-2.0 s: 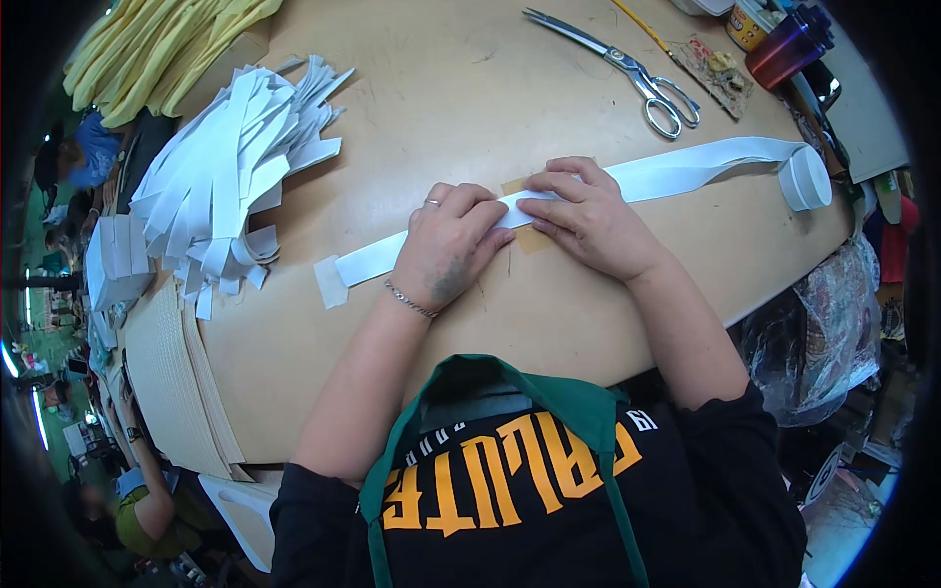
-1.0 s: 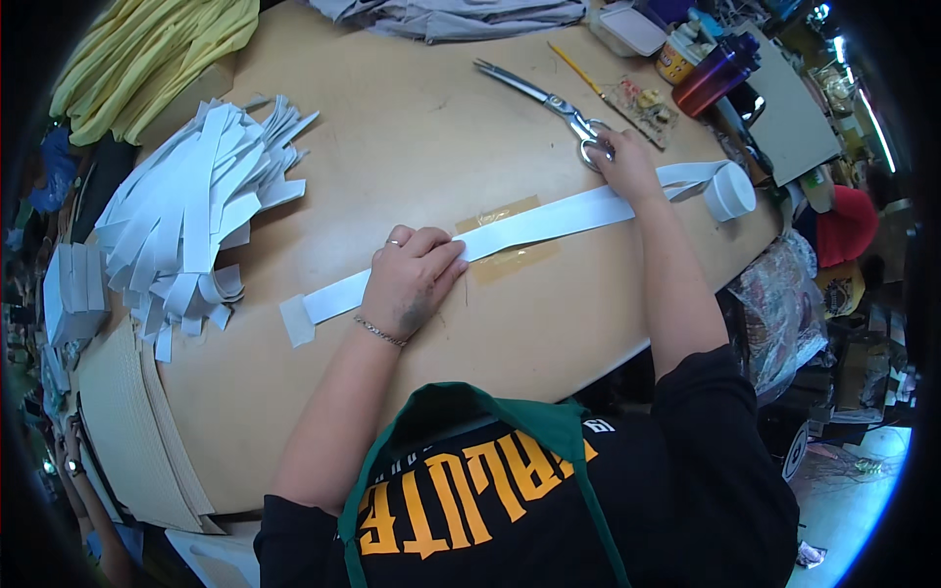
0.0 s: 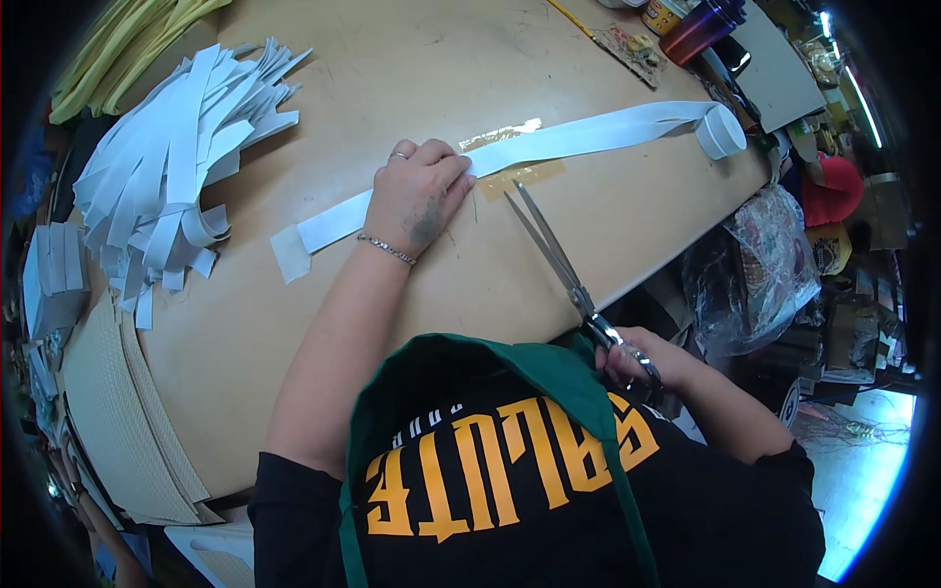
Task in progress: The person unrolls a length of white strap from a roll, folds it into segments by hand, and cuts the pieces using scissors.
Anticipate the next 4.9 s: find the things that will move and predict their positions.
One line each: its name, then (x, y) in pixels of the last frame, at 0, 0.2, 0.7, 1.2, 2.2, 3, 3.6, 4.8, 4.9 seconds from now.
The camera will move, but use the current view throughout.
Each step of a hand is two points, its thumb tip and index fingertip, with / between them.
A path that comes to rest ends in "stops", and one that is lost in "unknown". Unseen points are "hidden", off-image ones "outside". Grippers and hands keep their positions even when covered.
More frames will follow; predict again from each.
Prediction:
large metal scissors: (582, 301) (572, 295) (555, 270) (537, 245) (540, 256) (562, 41) (544, 38) stops
roll of white strap with unrolled length: (566, 140) (570, 139) (572, 137) (569, 146) (571, 156) (597, 142) (605, 134) (636, 125) (643, 124)
left hand: (465, 178)/(462, 168) (464, 179)/(461, 168) (465, 178)/(464, 166) (465, 186)/(463, 171) (460, 194)/(459, 173) (459, 192)/(471, 169) (448, 181)/(441, 129) (500, 193)/(490, 150) (505, 196)/(495, 169)
right hand: (603, 353)/(600, 369) (594, 326)/(591, 362) (576, 295)/(573, 342) (552, 289)/(566, 336) (538, 319)/(546, 348) (571, 77)/(589, 74) (476, 179)/(462, 157) (514, 186)/(518, 163) (520, 188)/(527, 165)

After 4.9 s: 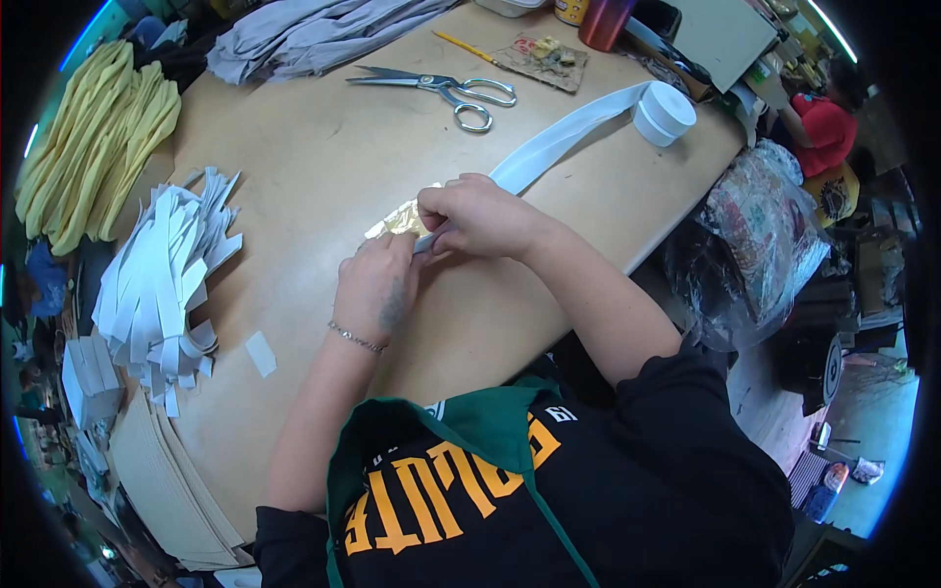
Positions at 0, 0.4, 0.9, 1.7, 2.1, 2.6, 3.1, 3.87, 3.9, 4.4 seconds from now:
roll of white strap with unrolled length: (559, 140) (508, 168) (490, 178) (475, 195) (529, 153) (505, 184) (523, 162) (487, 188) stops
left hand: (425, 265)/(411, 242) (335, 348)/(328, 347) (304, 382)/(302, 381) (331, 339)/(328, 337) (335, 336)/(329, 338) (334, 342)/(331, 341) (339, 342)/(333, 337) (337, 282)/(345, 277) stops
right hand: (440, 252)/(439, 229) (611, 134)/(619, 65) (607, 142)/(602, 78) (541, 197)/(495, 136) (455, 233)/(435, 220) (610, 108)/(594, 105) (457, 244)/(417, 205) (357, 278)/(360, 271) stops

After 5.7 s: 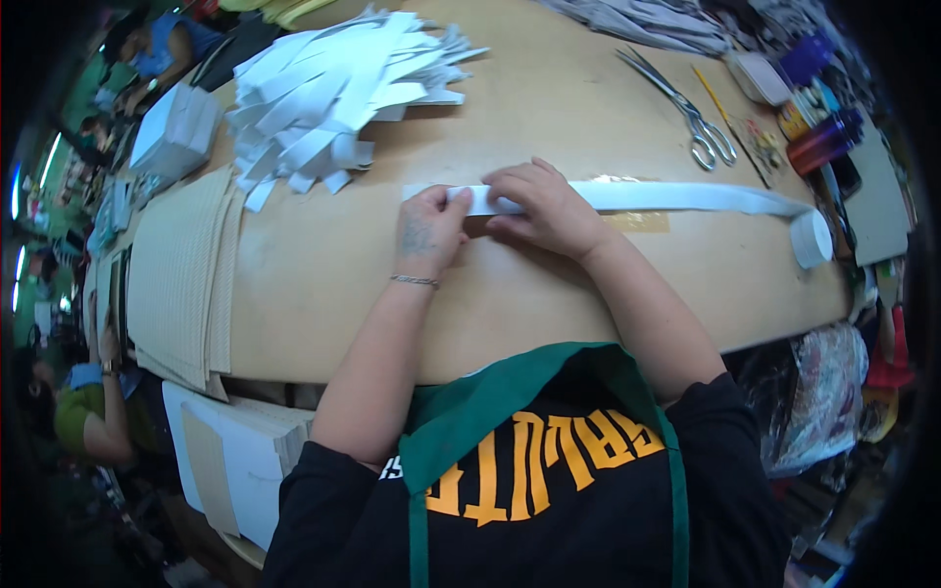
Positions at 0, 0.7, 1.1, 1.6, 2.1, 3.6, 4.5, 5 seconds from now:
roll of white strap with unrolled length: (647, 196) (634, 202) (620, 195) (607, 191) (606, 192) (678, 199) (702, 202) (666, 204)
left hand: (471, 191)/(470, 202) (464, 213)/(455, 198) (422, 221)/(416, 211) (437, 224)/(437, 213) (436, 222)/(436, 211) (436, 230)/(450, 217) (570, 195)/(558, 149) (572, 192)/(562, 149)
right hand: (501, 223)/(496, 201) (485, 222)/(476, 204) (471, 216)/(463, 202) (480, 213)/(471, 198) (466, 213)/(455, 201) (594, 217)/(595, 205) (627, 190)/(627, 166) (695, 142)/(705, 138)

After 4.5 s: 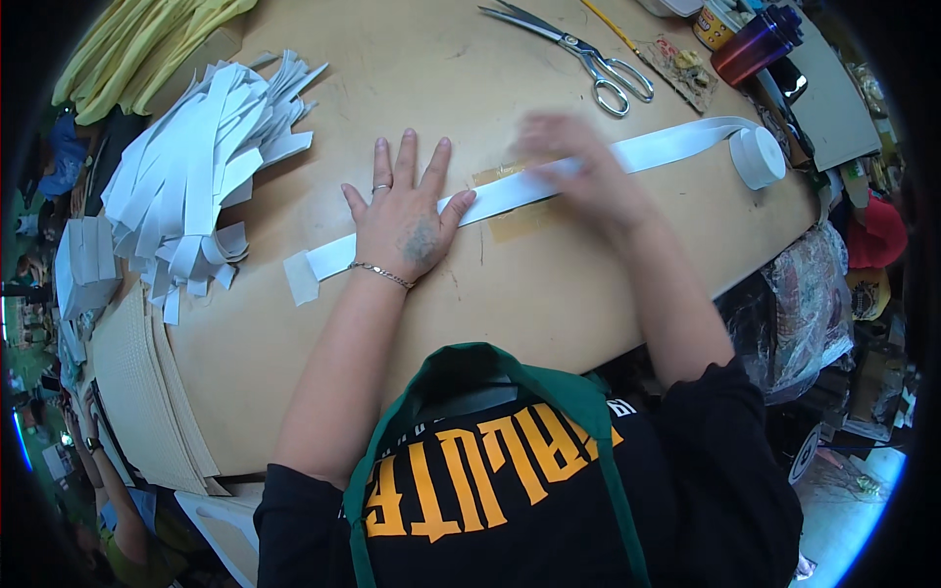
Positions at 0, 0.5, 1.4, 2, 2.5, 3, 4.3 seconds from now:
large metal scissors: (581, 50) (581, 52) (576, 344) (546, 295) (543, 292) (552, 295) (588, 45)
roll of white strap with unrolled length: (625, 156) (582, 170) (584, 168) (585, 166) (576, 169) hidden (639, 158)
right hand: (530, 170)/(521, 143) (604, 80)/(614, 72) (592, 391)/(595, 408) (559, 337)/(569, 372) (551, 347)/(572, 380) (546, 354)/(562, 384) (515, 201)/(502, 186)

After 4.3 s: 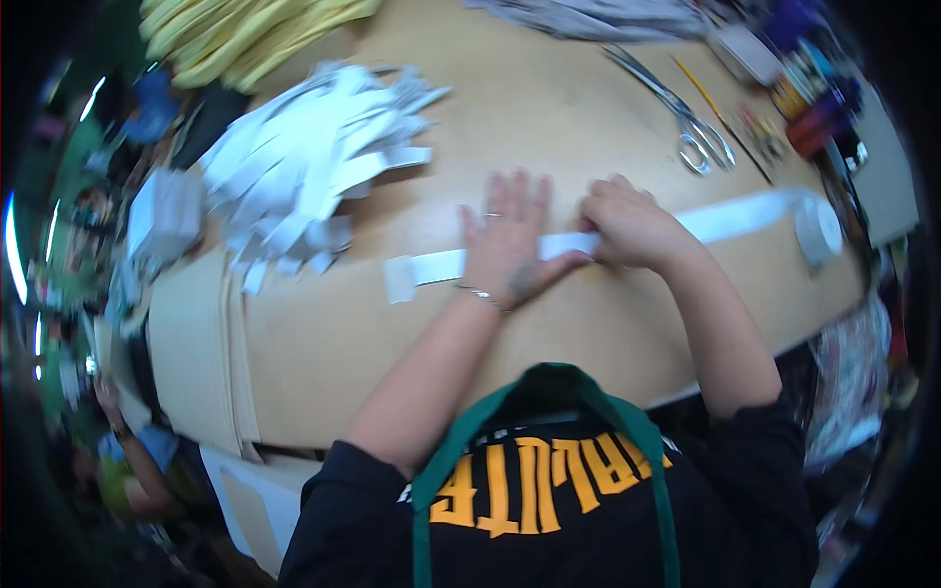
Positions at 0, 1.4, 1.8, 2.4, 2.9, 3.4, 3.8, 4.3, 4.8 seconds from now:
roll of white strap with unrolled length: (713, 222) (741, 221) (657, 221) (601, 230) (647, 246) (602, 242) (614, 255) (608, 267) (606, 270)
left hand: (579, 260)/(540, 177) (600, 267)/(597, 242) (410, 307)/(404, 305) (404, 302)/(397, 299) (392, 301)/(387, 299) (426, 299)/(420, 294) (438, 291)/(430, 281) (442, 270)/(447, 268) (444, 276)/(451, 271)
right hand: (601, 246)/(592, 230) (606, 267)/(614, 235) (751, 218)/(774, 164) (682, 228)/(687, 158) (549, 275)/(555, 264) (701, 217)/(715, 210) (453, 288)/(449, 266) (458, 292)/(452, 245) (461, 291)/(450, 251)

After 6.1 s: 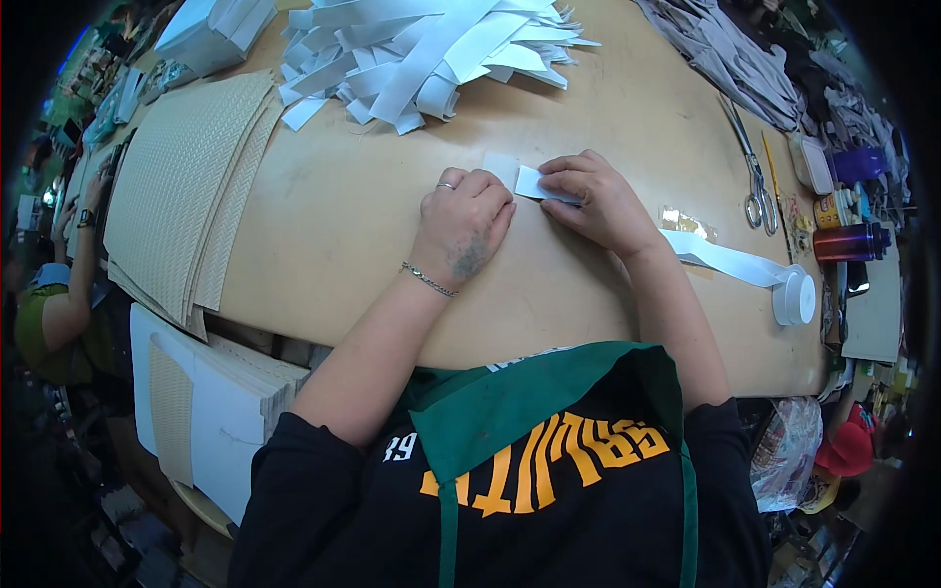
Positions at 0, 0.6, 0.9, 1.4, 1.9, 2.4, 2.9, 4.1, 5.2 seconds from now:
roll of white strap with unrolled length: (694, 250) (687, 246) (684, 245) (680, 242) (679, 239) (678, 238) (678, 237) stops
left hand: (506, 208)/(504, 202) (507, 206)/(514, 189) (507, 201)/(511, 177) (513, 195)/(513, 169) (512, 191)/(517, 179) (511, 192)/(515, 181) stops

